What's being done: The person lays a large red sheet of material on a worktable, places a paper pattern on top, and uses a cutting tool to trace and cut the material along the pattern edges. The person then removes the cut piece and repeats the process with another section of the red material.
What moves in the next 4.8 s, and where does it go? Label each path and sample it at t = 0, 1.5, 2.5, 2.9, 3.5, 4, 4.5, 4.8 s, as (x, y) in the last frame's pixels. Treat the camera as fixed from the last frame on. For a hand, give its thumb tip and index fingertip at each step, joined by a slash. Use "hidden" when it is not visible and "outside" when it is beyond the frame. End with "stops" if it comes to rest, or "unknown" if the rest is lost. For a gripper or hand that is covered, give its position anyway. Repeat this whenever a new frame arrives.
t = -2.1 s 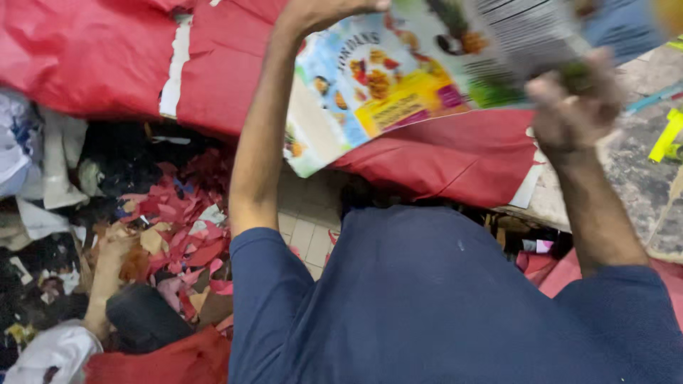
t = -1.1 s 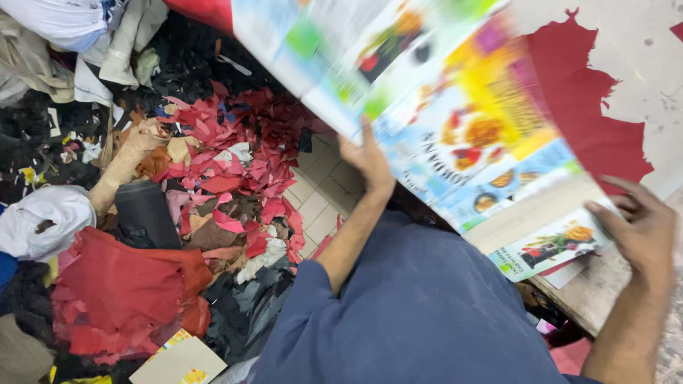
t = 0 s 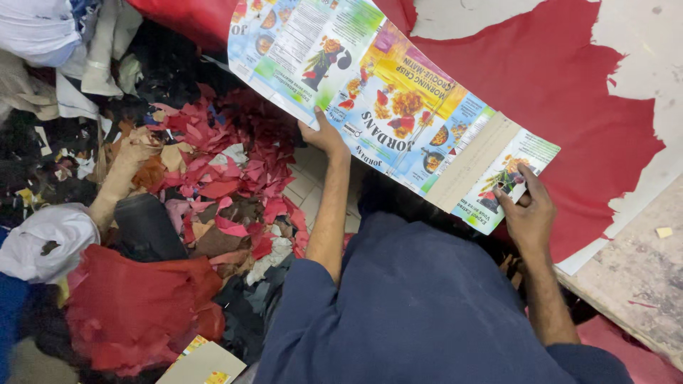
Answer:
cereal-box cardboard pattern: (384, 107) (389, 109) (383, 110) (393, 107) (388, 106) (393, 113) (406, 123) (409, 121)
small pale yellow chalk: (664, 231) (664, 231) (652, 238) (572, 200) (447, 142) (469, 148) (475, 148) (475, 148)
left hand: (316, 107)/(308, 105) (395, 52)/(351, 4) (392, 51)/(348, 6) (392, 42)/outside (323, 28)/outside (309, 13)/outside (316, 18)/(312, 5) (314, 20)/(307, 4)
right hand: (497, 192)/(520, 165) (497, 189)/(517, 162) (647, 253)/(658, 240) unknown

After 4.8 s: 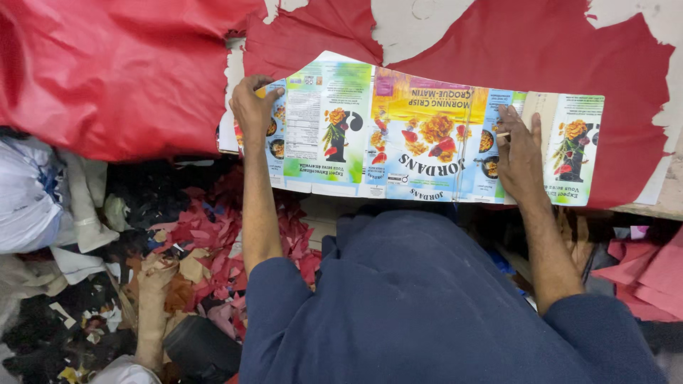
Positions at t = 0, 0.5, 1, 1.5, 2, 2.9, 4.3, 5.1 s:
cereal-box cardboard pattern: (414, 137) (412, 132) (431, 135) (420, 132) (414, 136) (408, 133) stops
small pale yellow chalk: (503, 134) (501, 133) (496, 134) (495, 132) (430, 101) (319, 47) (572, 85) (607, 92)
left hand: (279, 92)/(267, 83) (268, 139)/(258, 127) (352, 149)/(349, 126) (341, 125)/(314, 91) (371, 117)/(331, 74) (369, 119)/(328, 75) (358, 115)/(321, 68) (355, 114)/(320, 68)
right hand: (499, 133)/(501, 131) (504, 132)/(508, 114) (503, 129)/(508, 124) (506, 133)/(508, 109) (373, 65)/(367, 56) (327, 47)/(329, 43) (560, 78)/(564, 77) (519, 82)/(516, 83)

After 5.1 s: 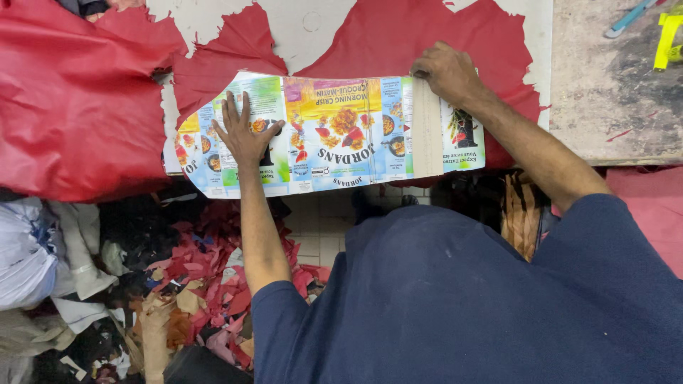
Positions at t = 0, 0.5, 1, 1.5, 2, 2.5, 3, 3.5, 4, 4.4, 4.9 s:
small pale yellow chalk: (477, 64) (496, 64) (481, 62) (512, 124) (331, 107) hidden hidden hidden (224, 147) (418, 97) (405, 102)
left hand: (287, 123)/(245, 89) (286, 124)/(245, 89) (286, 124)/(246, 91) (288, 126)/(247, 93) (291, 119)/(248, 91) (288, 126)/(250, 93) (284, 129)/(251, 100) (276, 123)/(242, 96) (288, 134)/(251, 97) (260, 140)/(227, 105) (255, 137)/(223, 105)
right hand: (418, 71)/(417, 72) (497, 62)/(499, 63) (480, 67)/(483, 58) (506, 128)/(513, 117) (311, 108)/(312, 100) (248, 68)/(247, 65) (243, 90)/(236, 87) (203, 128)/(195, 125) (237, 144)/(228, 137) (414, 98)/(419, 92) (404, 102)/(407, 78)

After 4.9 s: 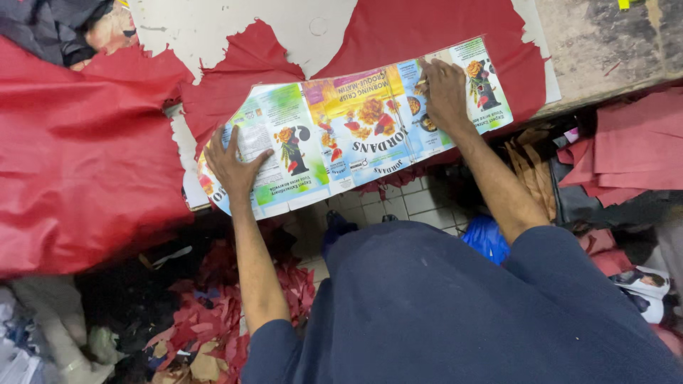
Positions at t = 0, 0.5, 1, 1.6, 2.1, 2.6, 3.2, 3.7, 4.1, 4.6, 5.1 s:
cereal-box cardboard pattern: (354, 126) (357, 128) (355, 129) (354, 128) (354, 128) (357, 130) (357, 129) (360, 122) (349, 124) (355, 128) (371, 197)
small pale yellow chalk: (422, 82) (419, 85) (417, 85) (418, 87) (438, 72) hidden hidden hidden hidden hidden hidden
left hand: (275, 153)/(237, 126) (271, 152)/(231, 127) (270, 155)/(232, 130) (269, 156)/(233, 130) (271, 155)/(234, 130) (271, 158)/(235, 132) (273, 159)/(236, 135) (234, 160)/(182, 145) (211, 174)/(160, 170) (266, 206)/(272, 202) (387, 278)/(416, 279)
right hand: (420, 82)/(419, 59) (421, 83)/(416, 64) (419, 85)/(416, 65) (417, 85)/(416, 63) (438, 61)/(442, 58) (502, 31)/outside (372, 87)/(398, 43) (272, 123)/(279, 79) (216, 145)/(207, 105) (191, 155)/(193, 115) (377, 223)/(385, 199)

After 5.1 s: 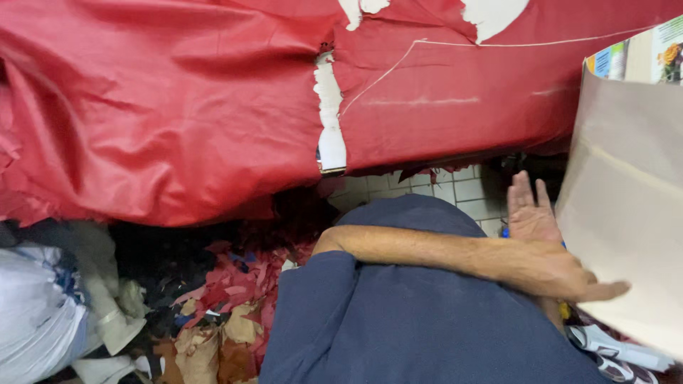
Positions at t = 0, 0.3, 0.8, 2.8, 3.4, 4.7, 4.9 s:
cereal-box cardboard pattern: (635, 192) (658, 261) (498, 122) outside stops
left hand: (567, 276)/(615, 282) (551, 301)/(614, 313) (342, 128)/(339, 96) (410, 24)/outside outside (412, 14)/outside (407, 75)/(373, 12)
right hand: (503, 213)/(522, 189) (622, 227)/(643, 208) (618, 184)/(630, 159) outside (437, 50)/(437, 53) (434, 55)/(427, 51) (436, 51)/(429, 50)

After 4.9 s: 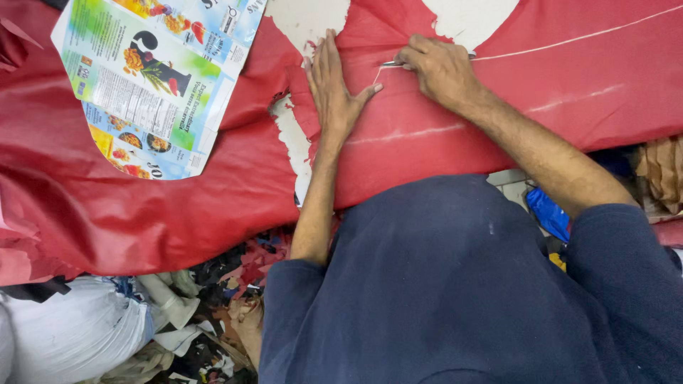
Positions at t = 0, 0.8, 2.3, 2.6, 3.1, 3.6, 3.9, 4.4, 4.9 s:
blue utility knife: (399, 64) (397, 61) (488, 53) (484, 51) (556, 33) outside outside outside outside
left hand: (384, 87)/(330, 30) (380, 86)/(332, 21) (462, 58)/(460, 48) (458, 53)/(459, 45) (437, 45)/(439, 41) (431, 47)/(433, 40) (427, 44)/(431, 38) (525, 28)/(531, 2) outside
right hand: (413, 59)/(405, 59) (413, 57)/(403, 58) (502, 57)/(492, 49) (497, 57)/(487, 49) (568, 42)/(556, 31) outside outside outside outside

